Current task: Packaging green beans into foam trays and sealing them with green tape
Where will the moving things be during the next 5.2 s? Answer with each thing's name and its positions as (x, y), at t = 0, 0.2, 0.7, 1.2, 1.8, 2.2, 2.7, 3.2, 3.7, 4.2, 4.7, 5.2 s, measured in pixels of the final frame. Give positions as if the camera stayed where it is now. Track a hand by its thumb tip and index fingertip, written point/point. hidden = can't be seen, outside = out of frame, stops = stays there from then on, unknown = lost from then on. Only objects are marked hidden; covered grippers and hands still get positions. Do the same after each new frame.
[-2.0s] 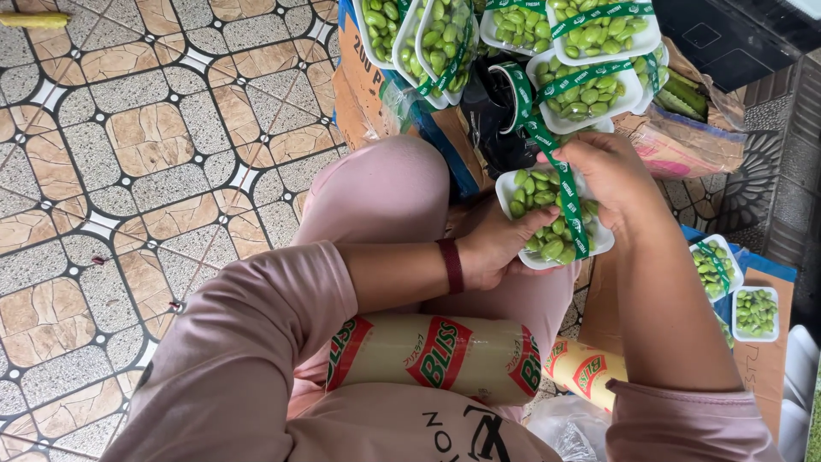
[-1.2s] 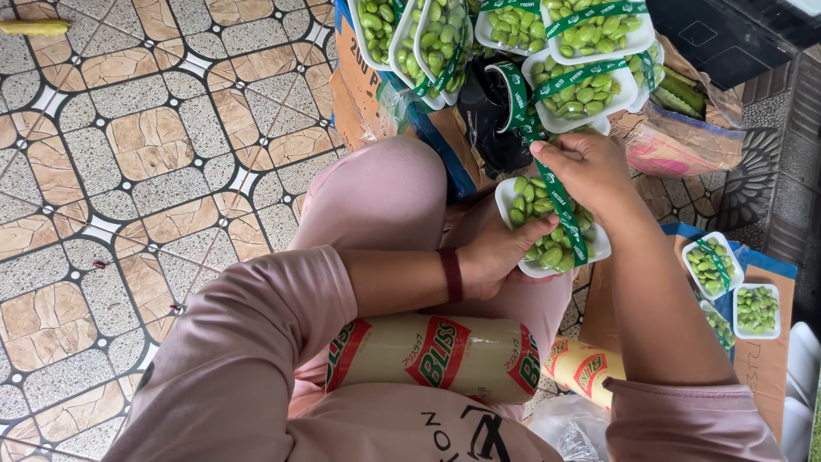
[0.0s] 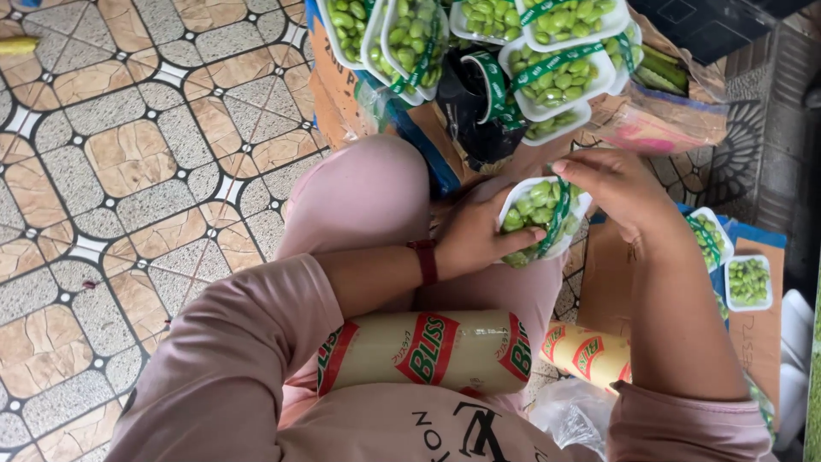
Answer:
foam tray of green beans: (541, 218) (554, 239) (546, 258) (793, 333) (744, 352) stops
foam tray of green beans: (748, 282) (748, 282) (748, 282) (748, 282) (748, 282) (753, 280) outside (799, 227) (605, 210) (624, 219) (497, 222) (480, 192)
green printed tape strip: (559, 216) (578, 242) (566, 268) (789, 331) (768, 368) (768, 368) hidden hidden hidden hidden hidden hidden
left hand: (539, 234)/(532, 186) (545, 261)/(552, 211) (525, 225)/(535, 206) (486, 214)/(489, 214) (477, 212)/(479, 212) (491, 220)/(492, 225) (501, 216)/(502, 221) (506, 221)/(511, 215) (535, 296)/(565, 287) (536, 287)/(564, 267) (511, 182)/(521, 199) (502, 156)/(511, 181)
right hand: (556, 166)/(547, 165) (584, 212)/(553, 194) (583, 251)/(578, 215) outside (732, 304)/(731, 299) (739, 311)/(730, 298) outside (678, 198)/(680, 188) (566, 201)/(551, 191) (596, 215)/(568, 199) (552, 183)/(535, 175) (492, 89)/(493, 104)

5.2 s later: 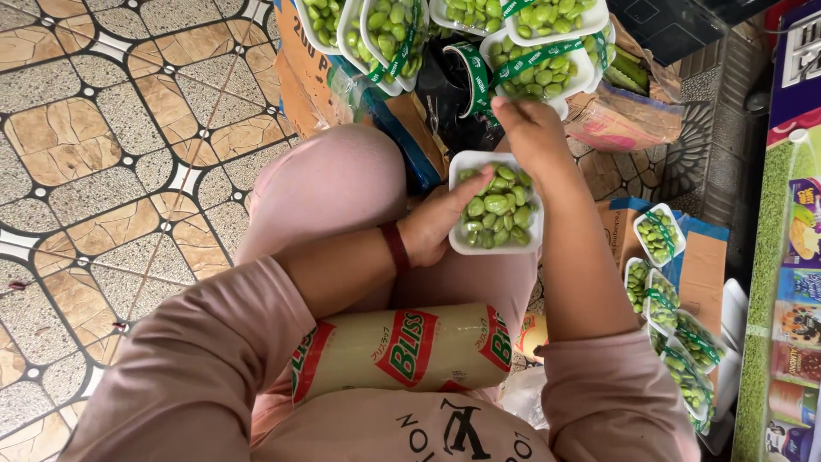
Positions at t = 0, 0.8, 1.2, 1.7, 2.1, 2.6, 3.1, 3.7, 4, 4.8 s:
foam tray of green beans: (495, 204) (494, 189) (501, 186) (498, 184) (500, 193) (508, 207) (501, 205) (517, 207) (511, 215) (520, 213)
green printed tape strip: (480, 87) (487, 89) (494, 96) (548, 178) (542, 208) (536, 211) (500, 184) (519, 197) (512, 202) (523, 181)
left hand: (509, 166)/(511, 187) (493, 173)/(463, 128) (503, 168)/(482, 124) (498, 163)/(475, 125) (493, 177)/(481, 146) (475, 178)/(480, 166) (469, 172)/(473, 173) (516, 178)/(499, 174) (507, 189)/(489, 186) (535, 195)/(515, 162)
right hand: (493, 95)/(491, 109) (498, 102)/(497, 115) (512, 104)/(504, 111) (621, 264)/(611, 245) (612, 325)/(593, 332) (590, 324)/(577, 322) (509, 261)/(510, 264) (517, 212)/(527, 190) (569, 192)/(566, 171) (494, 128)/(498, 135)

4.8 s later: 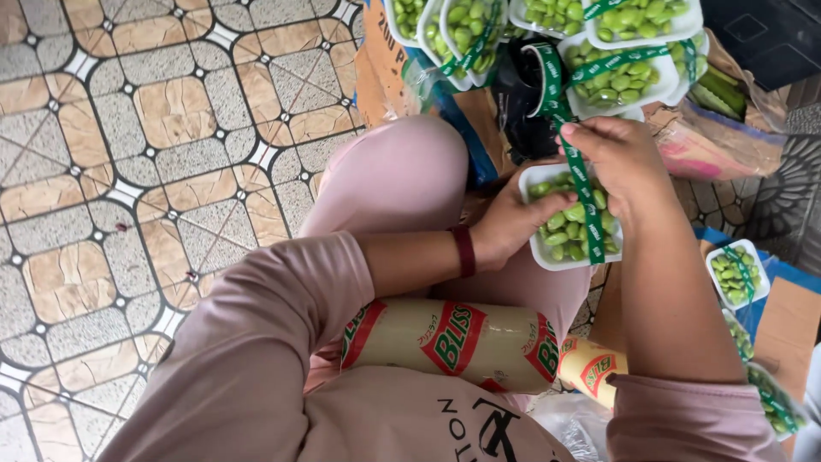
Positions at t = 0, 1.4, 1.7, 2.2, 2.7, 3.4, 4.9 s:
foam tray of green beans: (573, 216) (584, 234) (586, 239) (586, 247) (587, 248) (581, 244) (605, 254)
green printed tape strip: (581, 182) (588, 194) (587, 198) (588, 204) (598, 209) (590, 208) (635, 226)
left hand: (593, 197)/(575, 164) (585, 218)/(578, 192) (583, 222)/(576, 195) (586, 231)/(581, 207) (591, 233)/(588, 211) (586, 228)/(584, 204) (580, 274)/(606, 231)
right hand: (558, 125)/(561, 133) (574, 129)/(590, 164) (568, 143)/(569, 153) (567, 140)/(567, 152) (577, 133)/(575, 135) (563, 138)/(556, 145) (637, 218)/(644, 208)

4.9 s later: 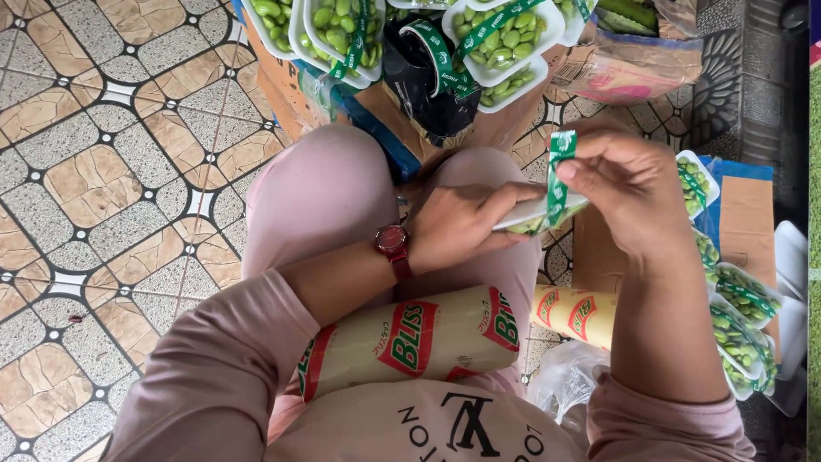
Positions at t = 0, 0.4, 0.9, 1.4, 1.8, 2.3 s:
foam tray of green beans: (541, 213) (533, 238) (522, 244) (536, 252) (565, 211) (776, 250)
green printed tape strip: (558, 180) (554, 231) (528, 243) (537, 252) hidden hidden
left hand: (526, 238)/(535, 191) (512, 235)/(520, 239) (515, 246)/(511, 244) (521, 255)/(537, 245) (518, 251)/(526, 184) (402, 216)/(411, 185)
right hand: (557, 171)/(561, 160) (558, 224)/(558, 212) (525, 230)/(533, 227) (548, 219)/(570, 181) (595, 232)/(595, 207) (811, 249)/(793, 280)

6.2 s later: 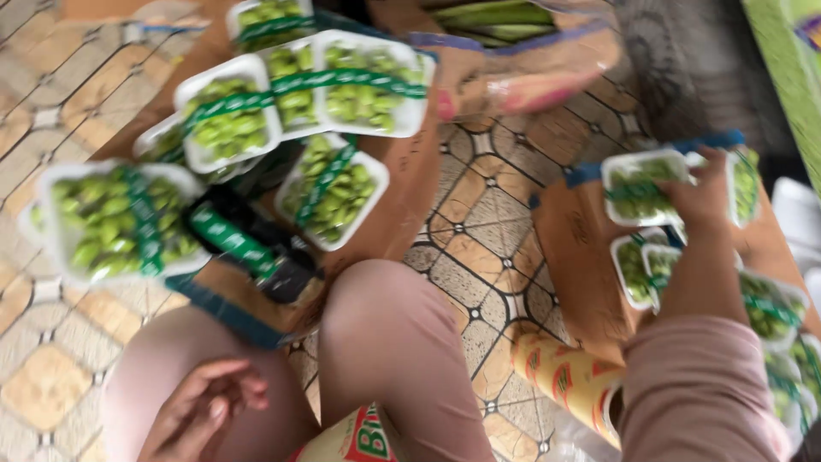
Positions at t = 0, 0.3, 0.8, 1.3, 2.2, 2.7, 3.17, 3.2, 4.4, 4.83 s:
foam tray of green beans: (371, 83) (371, 83) (345, 93) (677, 163) (674, 187) (672, 204) stops
foam tray of green beans: (294, 85) (294, 85) (294, 85) (294, 85) (320, 62) (406, 45) (737, 219) (731, 220) (717, 243) (717, 243)
foam tray of green beans: (331, 190) (331, 190) (331, 190) (331, 190) (331, 190) (331, 190) (331, 190) (331, 190) (600, 178) (804, 286)
left hand: (218, 406)/(241, 366) (221, 405)/(250, 365) (184, 416)/(231, 374) (208, 411)/(250, 367) (188, 424)/(245, 375) (197, 416)/(246, 370) (197, 404)/(240, 361) (198, 401)/(242, 359) (200, 402)/(240, 359) (212, 392)/(249, 350)
right hand: (657, 175)/(698, 146) (524, 91)/(534, 78) (392, 37)/(404, 47) (692, 194)/(723, 186) (238, 49)/(273, 53) (484, 19)/(491, 31) (745, 265)/(773, 245) (752, 253)/(765, 242) (665, 196)/(651, 192) (768, 332)/(809, 331)

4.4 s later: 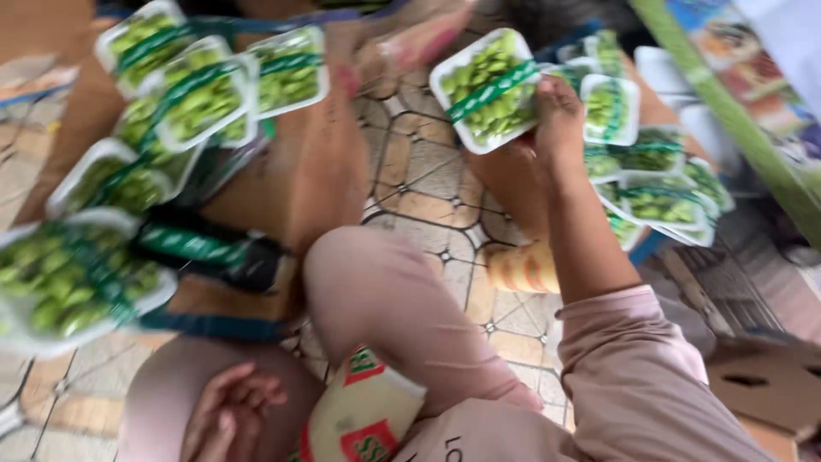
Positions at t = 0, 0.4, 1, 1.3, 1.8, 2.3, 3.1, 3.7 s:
foam tray of green beans: (489, 90) (679, 127) hidden hidden hidden hidden hidden hidden
foam tray of green beans: (236, 126) (236, 126) (236, 126) (236, 126) (236, 126) (236, 126) (236, 126) (253, 123)
left hand: (227, 416)/(248, 369) (234, 405)/(253, 360) (248, 408)/(271, 361) (245, 414)/(273, 366) (240, 413)/(274, 367) (242, 419)/(277, 370) (237, 417)/(273, 372) (244, 415)/(275, 372)
right hand: (544, 87)/(533, 89) (670, 175)/(696, 162) unknown

